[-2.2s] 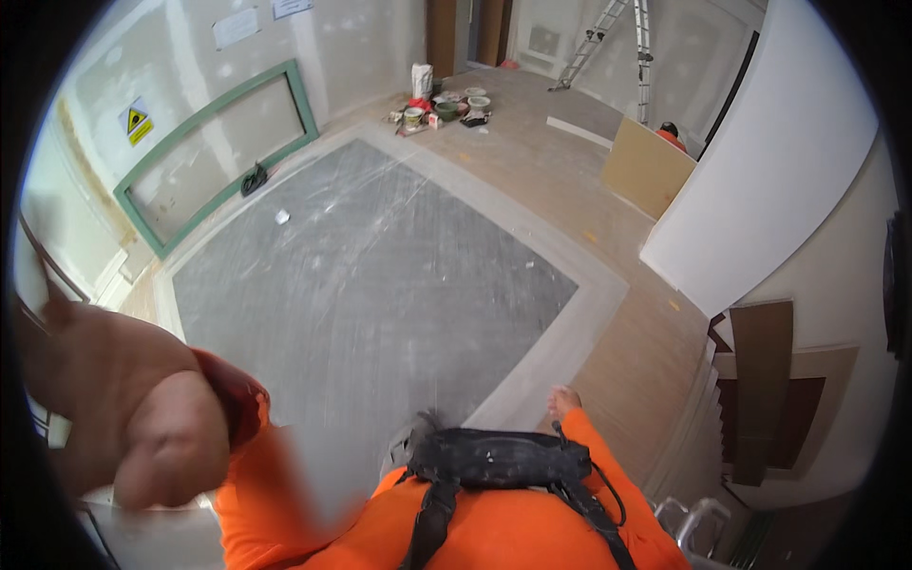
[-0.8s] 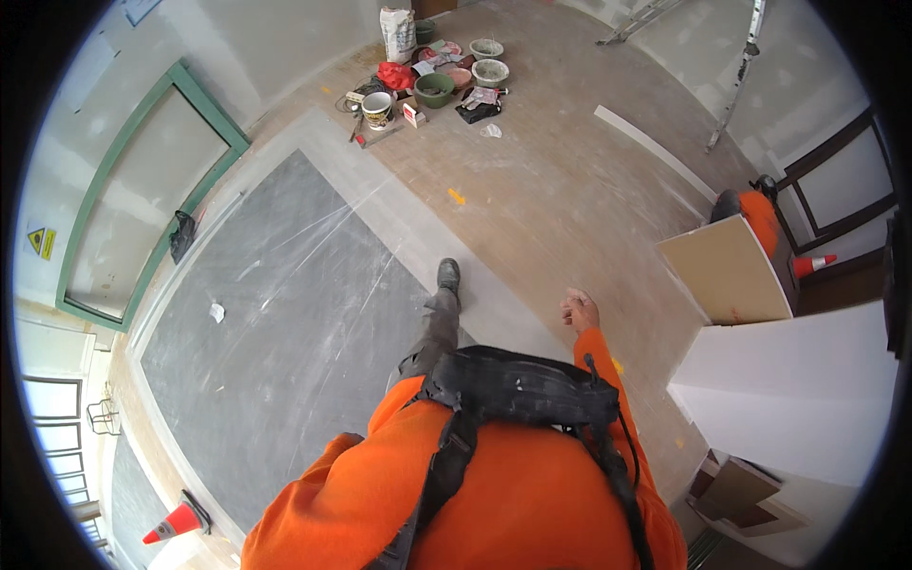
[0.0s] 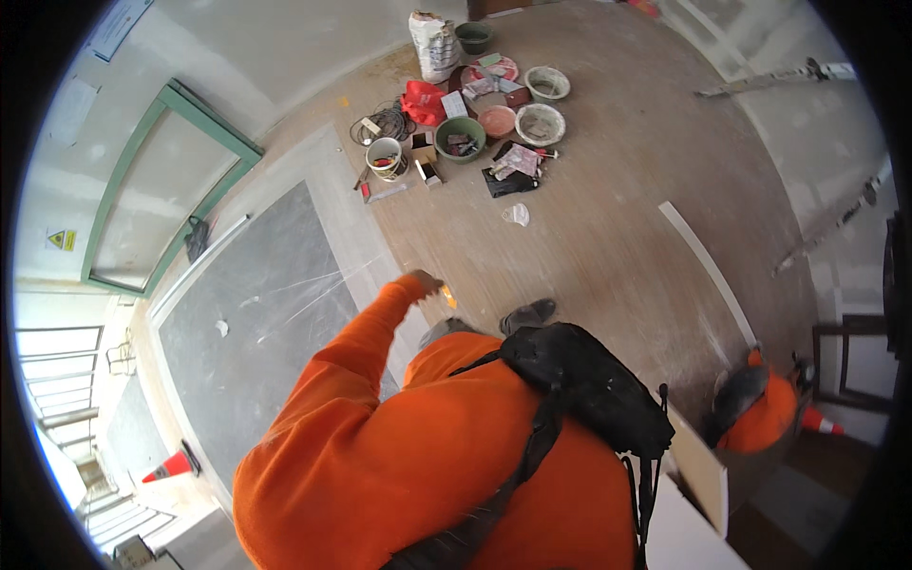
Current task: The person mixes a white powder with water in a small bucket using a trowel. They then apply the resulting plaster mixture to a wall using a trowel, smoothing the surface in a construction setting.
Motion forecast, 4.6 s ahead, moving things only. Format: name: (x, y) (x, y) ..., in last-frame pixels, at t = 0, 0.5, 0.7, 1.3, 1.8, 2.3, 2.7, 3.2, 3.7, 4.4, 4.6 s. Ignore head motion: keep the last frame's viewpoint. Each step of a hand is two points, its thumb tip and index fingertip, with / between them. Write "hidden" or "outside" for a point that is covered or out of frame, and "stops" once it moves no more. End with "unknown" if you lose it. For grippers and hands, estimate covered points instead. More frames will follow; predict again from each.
bunch of used sandpaper pieces and putty knife: (516, 162) (516, 162) (516, 162) (516, 162) (516, 162) (516, 162) (516, 162) (516, 162) (501, 204) (491, 200) (489, 193)
left hand: (440, 284)/(432, 290) (575, 179)/(546, 186) (594, 127)/(574, 137) (621, 56)/(615, 66) (614, 6)/(615, 13) outside (536, 55)/(540, 58) (512, 148)/(515, 156) (490, 192)/(494, 205) (496, 192)/(499, 199) (498, 188)/(501, 194)
right hand: (648, 439)/(647, 433) (761, 313)/(758, 309) (780, 267)/(776, 266) (747, 114)/(744, 115) (658, 7)/(656, 9) outside outside (495, 32)/(493, 36) (492, 7)/(492, 10) outside/(489, 0) outside/(489, 1)

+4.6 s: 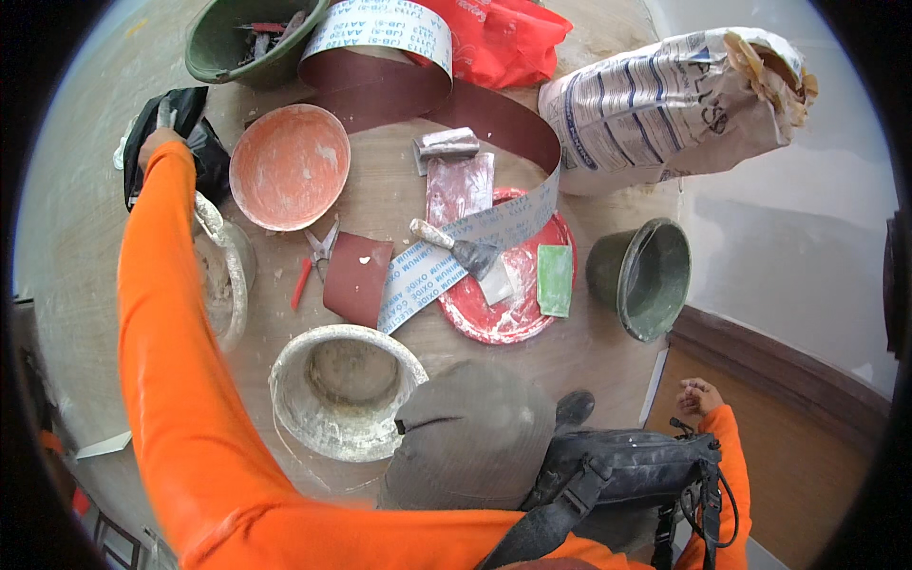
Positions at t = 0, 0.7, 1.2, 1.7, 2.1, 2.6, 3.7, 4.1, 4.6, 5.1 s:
orange plastic bowl: (289, 167) (289, 167) (289, 167) (290, 137) (497, 266) (520, 304) (649, 297) (649, 310) stops
bunch of used sandpaper pieces and putty knife: (164, 118) (503, 321) (520, 351) stops
clear plastic cup: hidden hidden hidden hidden hidden hidden (707, 303) (674, 319) (680, 327) (714, 274)
left hand: (162, 141)/(157, 145) (500, 304)/(492, 287) (292, 175)/(293, 184) (257, 180)/(266, 181) (427, 265)/(392, 244) (516, 270)/(478, 186) (594, 298)/(591, 270) (593, 309)/(595, 277) (595, 308)/(596, 273) (578, 302)/(581, 270)
right hand: (689, 385)/(684, 381) (631, 332)/(621, 318) (620, 346)/(621, 348) (683, 260)/(685, 255) (611, 254)/(608, 243) (629, 273)/(631, 266) (720, 309)/(721, 294) (681, 311)/(684, 294) (690, 306)/(690, 292) (727, 244)/(708, 247)

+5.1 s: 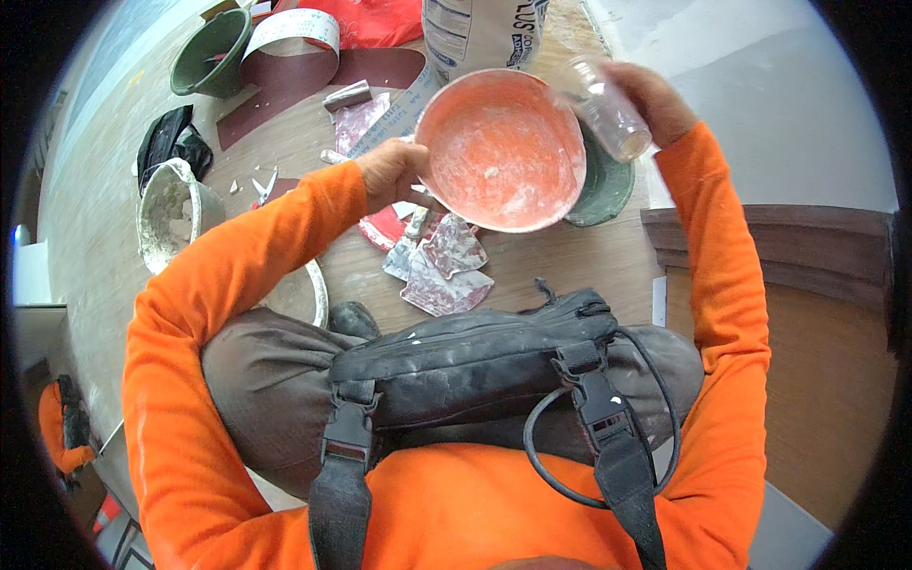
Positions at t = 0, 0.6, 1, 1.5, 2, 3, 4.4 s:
orange plastic bowl: (499, 150) (366, 120) (401, 157) (449, 173) (453, 190) (431, 179) (431, 179)
clear plastic cup: (607, 110) (566, 161) (566, 161) (566, 161) (573, 158) (552, 143) (550, 166)
left hand: (428, 166)/(450, 150) (317, 157)/(335, 138) (348, 189)/(368, 174) (407, 192)/(422, 189) (404, 216)/(421, 205) (333, 183)/(336, 173) (199, 356)/(210, 301)
right hand: (596, 65)/(585, 83) (542, 215)/(534, 201) (523, 261)/(515, 253) (536, 249)/(531, 241) (583, 153)/(580, 132) (570, 153)/(578, 144) (579, 173)/(574, 153)

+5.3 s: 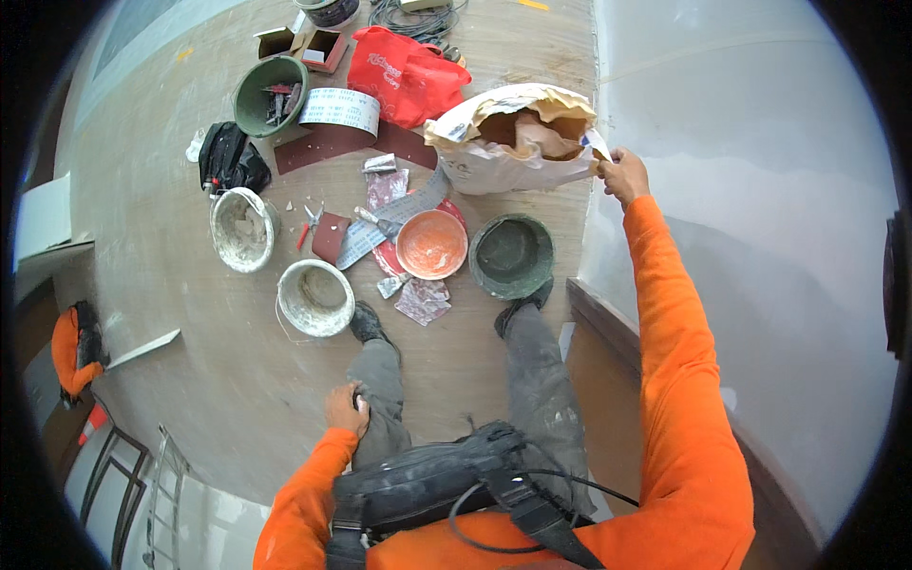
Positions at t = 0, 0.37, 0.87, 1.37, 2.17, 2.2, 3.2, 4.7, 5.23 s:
orange plastic bowl: (430, 244) (430, 244) (434, 246) (429, 254) (394, 260) (393, 259) (393, 226) (406, 230) (401, 229)
paper sack of plaster powder: (516, 140) (503, 138) (499, 147) stops
metal trowel: hidden hidden hidden hidden hidden hidden (555, 142) (451, 209) (436, 248)
left hand: (365, 403)/(361, 387) (429, 382)/(423, 372) (423, 267)/(405, 267) (407, 282)/(407, 270) (355, 274)/(359, 262) (354, 274)/(358, 261) (335, 249)/(349, 225) (353, 246)/(371, 224) (350, 246)/(367, 225)
right hand: (598, 167)/(600, 166) (520, 123)/(511, 121) (511, 127)/(521, 118) (506, 128)/(523, 111) (492, 134)/(500, 117) (493, 135)/(500, 118) (607, 184)/(607, 159) (512, 259)/(504, 233) (505, 272)/(489, 254)

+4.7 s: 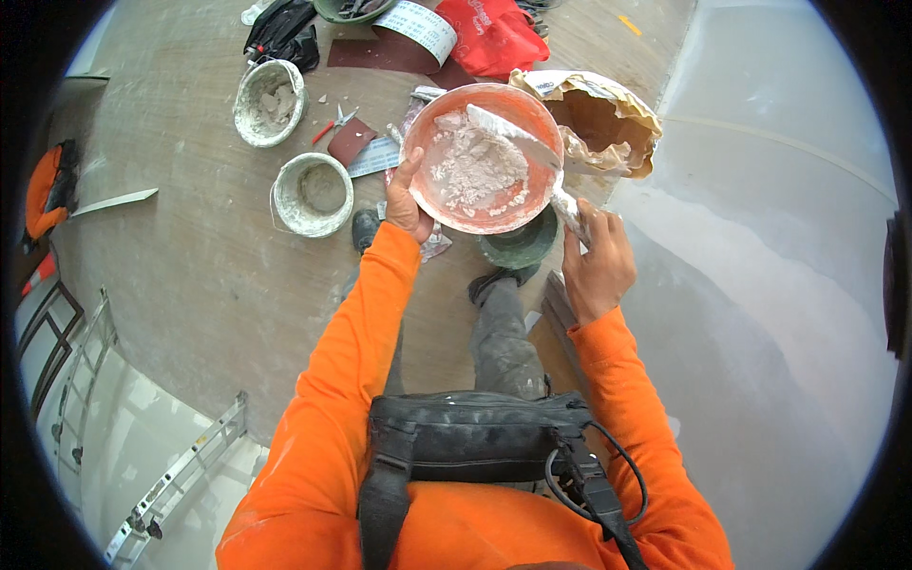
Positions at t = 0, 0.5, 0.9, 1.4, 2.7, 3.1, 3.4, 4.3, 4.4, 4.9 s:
orange plastic bowl: (482, 158) (474, 156) (465, 160) (446, 179) (460, 169) (458, 167) (453, 167) (453, 169) (455, 172) (465, 167)
metal trowel: (537, 160) (503, 189) (560, 154) hidden (606, 139) (600, 145) (591, 141) (572, 191) (544, 182) (526, 173)
left hand: (416, 151)/(434, 138) (410, 149)/(427, 138) (400, 153)/(419, 142) (384, 179)/(397, 167) (392, 164)/(410, 149) (387, 164)/(409, 146) (384, 166)/(405, 148) (382, 169)/(407, 154) (381, 172)/(408, 154) (395, 165)/(417, 148)
right hand: (573, 231)/(581, 204) (559, 240)/(556, 217) (601, 223)/(607, 197) (585, 125)/(588, 112) (638, 174)/(633, 182) (628, 194)/(622, 186) (618, 192)/(616, 183) (598, 272)/(600, 252) (565, 275)/(579, 242) (566, 266)/(572, 231)

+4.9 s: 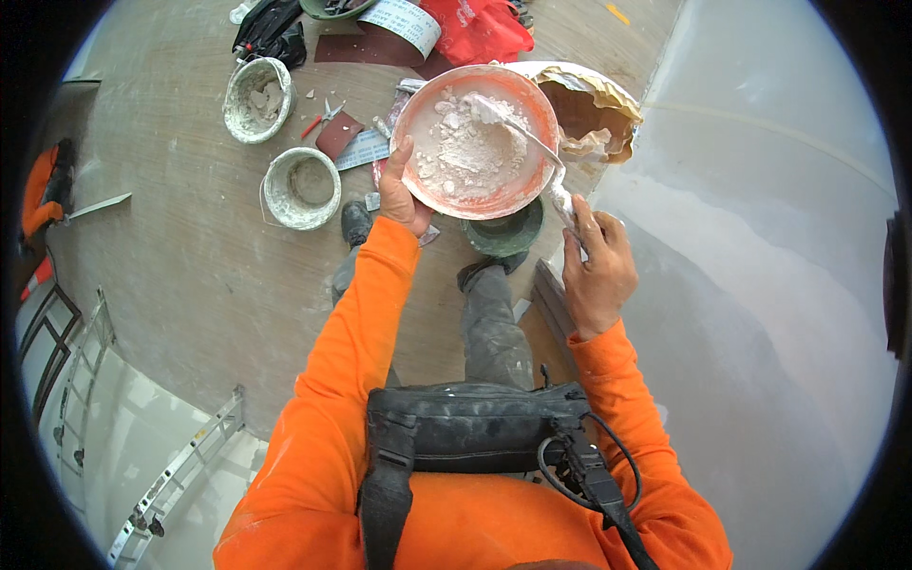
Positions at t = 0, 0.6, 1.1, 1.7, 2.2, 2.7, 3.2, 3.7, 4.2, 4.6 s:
orange plastic bowl: (475, 142) (480, 143) (475, 156) (458, 162) (452, 165) (448, 176) (429, 181) (426, 193) (440, 173) (448, 166)
metal trowel: (534, 145) (522, 172) (503, 164) (525, 174) (516, 152) (518, 167) (609, 108) (609, 113) (609, 118) (610, 147)
left hand: (407, 139)/(426, 126) (414, 139)/(431, 128) (409, 144)/(429, 134) (396, 150)/(412, 141) (391, 154)/(407, 145) (388, 154)/(408, 148) (369, 172)/(383, 163) (371, 186)/(380, 180) (374, 167)/(387, 155) (375, 156)/(398, 143)
right hand: (574, 235)/(580, 199) (577, 247)/(571, 212) (568, 231)/(557, 198) (578, 245)/(570, 215) (565, 216)/(557, 189) (570, 240)/(570, 205) (638, 139)/(636, 128) (538, 82)/(544, 87) (640, 149)/(636, 144) (643, 208)/(642, 195)

